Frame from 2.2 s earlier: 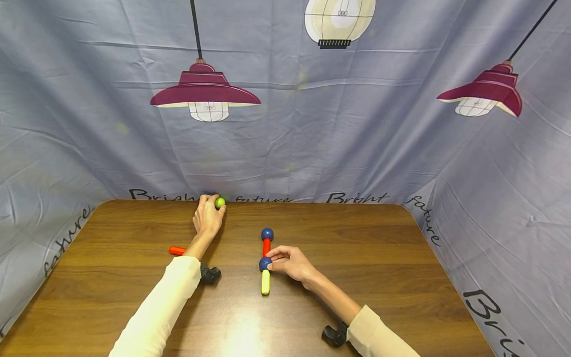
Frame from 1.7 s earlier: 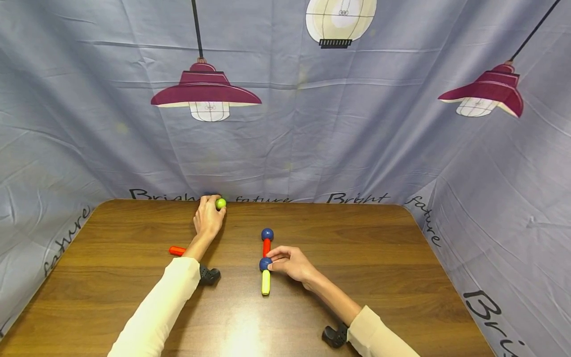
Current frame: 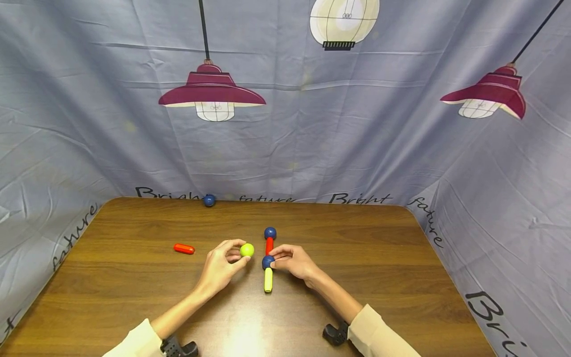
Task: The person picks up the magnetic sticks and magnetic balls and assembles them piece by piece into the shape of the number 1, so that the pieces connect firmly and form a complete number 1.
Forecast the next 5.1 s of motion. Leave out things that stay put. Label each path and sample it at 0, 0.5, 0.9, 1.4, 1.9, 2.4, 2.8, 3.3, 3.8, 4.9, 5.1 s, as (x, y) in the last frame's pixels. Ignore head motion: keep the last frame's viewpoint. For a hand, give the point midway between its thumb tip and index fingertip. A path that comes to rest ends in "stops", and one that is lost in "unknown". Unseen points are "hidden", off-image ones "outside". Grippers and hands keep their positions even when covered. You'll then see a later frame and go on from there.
lime green magnetic ball: (247, 251) (252, 278) (259, 298) (262, 301) (264, 299) stops
left hand: (252, 253) (258, 281) (265, 302) (269, 305) (270, 303) (271, 300) (272, 300) (273, 301) (256, 289) (190, 249) (190, 250)

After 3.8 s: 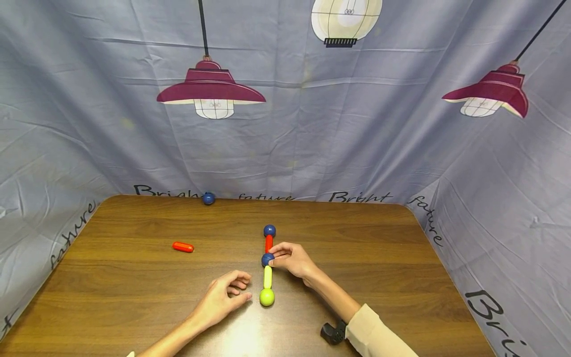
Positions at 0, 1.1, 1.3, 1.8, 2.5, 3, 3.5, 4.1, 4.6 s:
red magnetic stick: (183, 247) (184, 247) (184, 247) (196, 252) (235, 284) (250, 308) (261, 321) (265, 321) (266, 319)
left hand: (256, 288) (189, 248) (189, 249) (204, 254) (242, 286) (257, 311) (267, 324) (272, 324) (274, 321)

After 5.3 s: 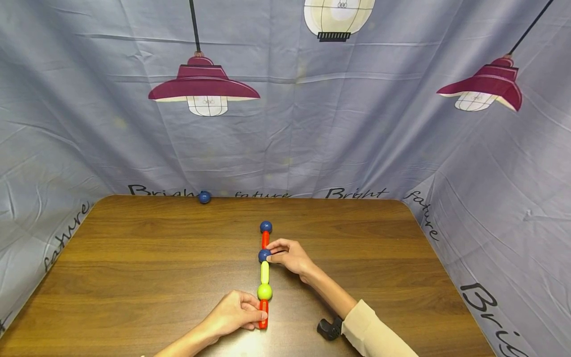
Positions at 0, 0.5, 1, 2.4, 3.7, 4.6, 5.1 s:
blue magnetic ball: (204, 197) (204, 197) (204, 197) (204, 197) (205, 196) (209, 201) (222, 218)
left hand: (271, 316) (267, 311) (248, 281) (212, 213) (209, 195) (214, 201) (226, 219)

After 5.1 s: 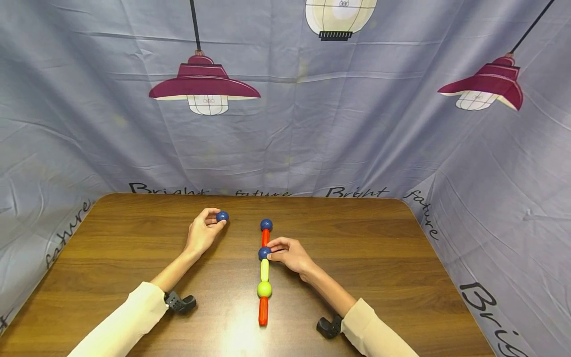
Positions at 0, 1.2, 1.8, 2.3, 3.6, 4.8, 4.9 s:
blue magnetic ball: (222, 217) (230, 261) (234, 272) (236, 277) (238, 288) (238, 300) (238, 301)
left hand: (227, 218) (236, 263) (240, 274) (242, 280) (244, 291) (244, 303) (245, 305)
right hand: (272, 254) (272, 254) (272, 254) (272, 253) (277, 259) (281, 301) (280, 308)

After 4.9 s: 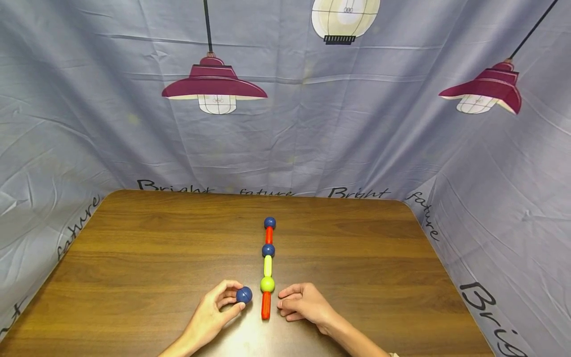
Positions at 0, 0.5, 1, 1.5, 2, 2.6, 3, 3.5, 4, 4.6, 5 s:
blue magnetic ball: (244, 295) (244, 298) (245, 299) (245, 299) (247, 303) (252, 310) (257, 313) (263, 316) stops
left hand: (249, 299) (250, 301) (251, 302) (251, 303) (252, 306) (257, 312) (263, 316) (268, 319) stops
right hand: (283, 303) (275, 308) (273, 307) (271, 308) (273, 306) (274, 299) stops

